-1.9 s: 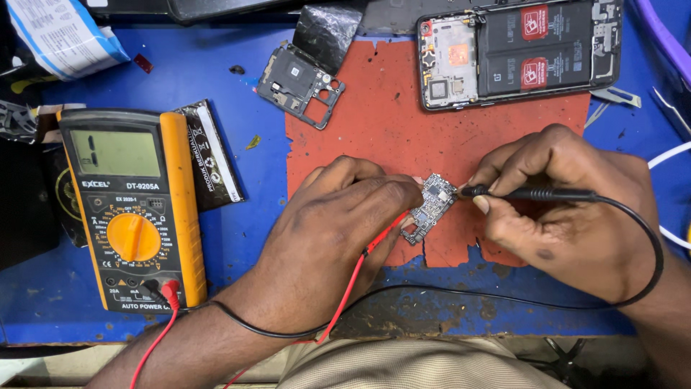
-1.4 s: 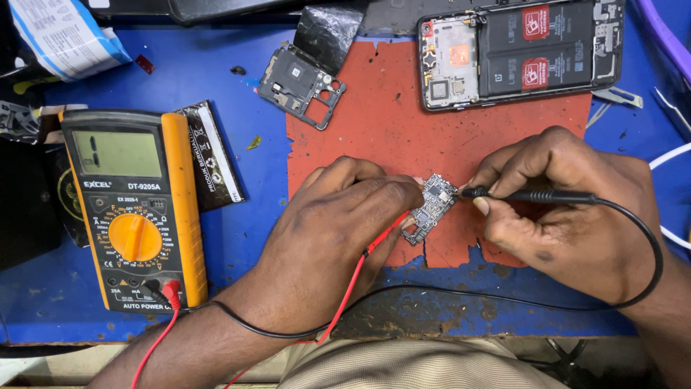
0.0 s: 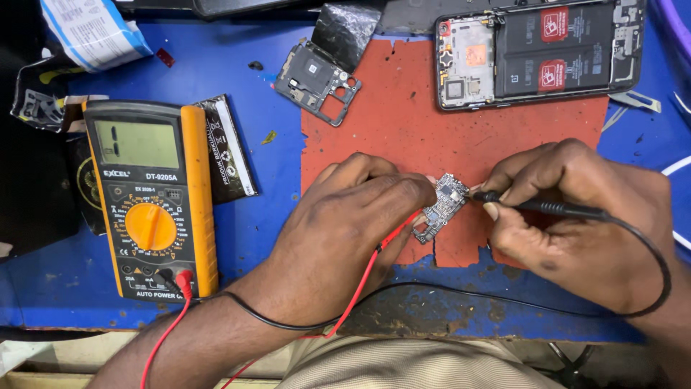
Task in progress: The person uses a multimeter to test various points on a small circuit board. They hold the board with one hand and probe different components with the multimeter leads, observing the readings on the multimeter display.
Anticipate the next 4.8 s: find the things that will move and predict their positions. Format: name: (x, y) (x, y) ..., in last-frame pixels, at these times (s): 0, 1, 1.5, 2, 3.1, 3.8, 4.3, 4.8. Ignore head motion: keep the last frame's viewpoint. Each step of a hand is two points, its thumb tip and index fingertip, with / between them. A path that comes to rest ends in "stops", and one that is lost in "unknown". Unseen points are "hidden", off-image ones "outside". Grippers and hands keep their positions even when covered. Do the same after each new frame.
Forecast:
small circuit board: (444, 203) (451, 201) (447, 202) (446, 204) (450, 194) stops
black multimeter probe: (540, 205) (520, 243) (525, 236) (527, 233) (551, 197) (556, 183) (552, 185) (544, 194)
red multimeter probe with lead: (403, 227) (410, 224) (404, 225) (402, 228) (404, 259) (386, 268) stops
left hand: (407, 233)/(429, 194) (412, 235)/(436, 192) (417, 230)/(433, 193) (410, 231)/(431, 192) (428, 249)/(450, 213) (423, 249)/(453, 209) stops
right hand: (489, 203)/(519, 190) (484, 232)/(510, 221) (481, 225)/(510, 213) (482, 224)/(507, 210) (507, 198)/(537, 181) (518, 192)/(533, 173) (509, 191)/(526, 176) (497, 193)/(528, 179)

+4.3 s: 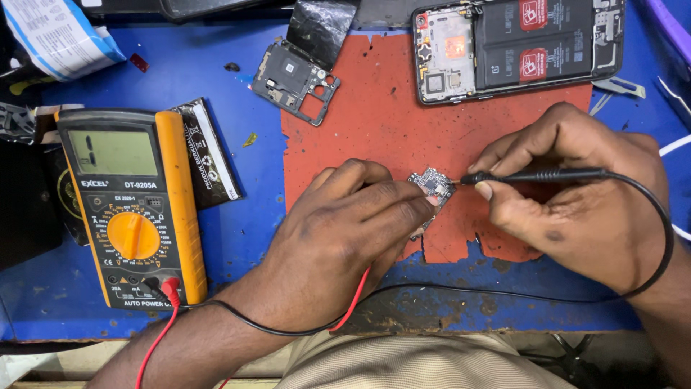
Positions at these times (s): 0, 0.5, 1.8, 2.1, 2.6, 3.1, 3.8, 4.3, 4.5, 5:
right hand: (492, 185)/(508, 169) (480, 187)/(509, 172) (477, 185)/(511, 168) (479, 187)/(506, 167) (479, 186)/(503, 168) (476, 185)/(510, 170) (477, 183)/(512, 169) (473, 184)/(520, 174) (472, 185)/(519, 174) (488, 179)/(527, 165)

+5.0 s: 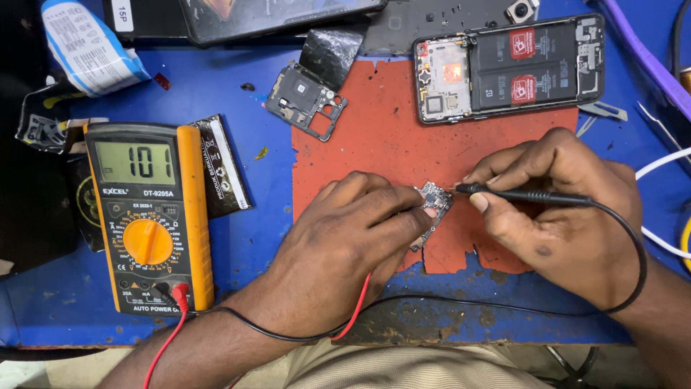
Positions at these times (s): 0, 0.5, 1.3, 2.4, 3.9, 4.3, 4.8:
black multimeter probe: (521, 196) (527, 195) (517, 197) (510, 205) (509, 196) stops
left hand: (401, 255)/(429, 215) (405, 252)/(425, 223) (402, 255)/(424, 225) (404, 255)/(424, 223) (410, 258)/(424, 229) (407, 257)/(422, 229) (406, 255)/(419, 231)
right hand: (482, 196)/(518, 184) (490, 205)/(510, 186) (485, 210)/(497, 199) (477, 214)/(492, 201) (483, 208)/(492, 192) stops

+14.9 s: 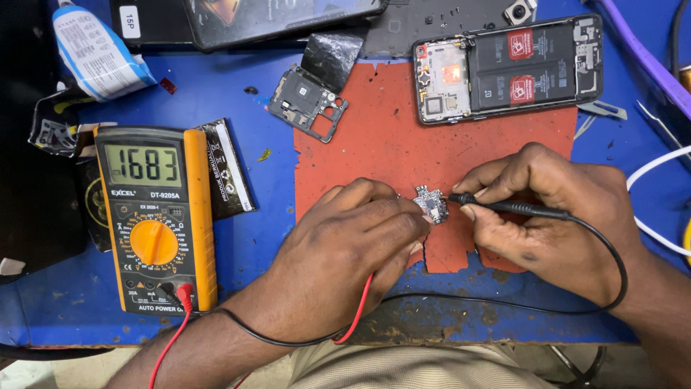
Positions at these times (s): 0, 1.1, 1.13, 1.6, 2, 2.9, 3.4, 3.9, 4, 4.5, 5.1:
small circuit board: (431, 204) (433, 208) (432, 209) (432, 205) (431, 208) (422, 173) (413, 195) (410, 204) (412, 205) (408, 204) (407, 200)
black multimeter probe: (507, 206) (509, 202) (510, 202) (521, 196) (516, 193) (469, 159) (516, 134) (502, 186) (506, 190) (500, 206) (499, 213)
red multimeter probe with lead: (370, 277) (372, 278) (372, 278) (373, 279) (372, 279) (375, 106) (381, 165) (383, 225) (386, 229) (381, 239) (385, 240)
left hand: (407, 257)/(423, 232) (412, 262)/(424, 234) (412, 262)/(424, 234) (408, 260)/(425, 232) (412, 262)/(424, 236) (427, 115)/(413, 109) (421, 174)/(397, 160) (394, 238)/(391, 215) (396, 238)/(394, 216) (393, 245)/(392, 221) (401, 248)/(393, 220)
right hand: (469, 208)/(493, 192) (474, 209)/(489, 187) (475, 206)/(491, 185) (481, 194)/(497, 174) (481, 195)/(482, 174) (420, 189)/(446, 144) (489, 140)/(467, 113) (477, 197)/(484, 177) (472, 198)/(482, 179) (467, 207)/(484, 192) (462, 215)/(477, 199)

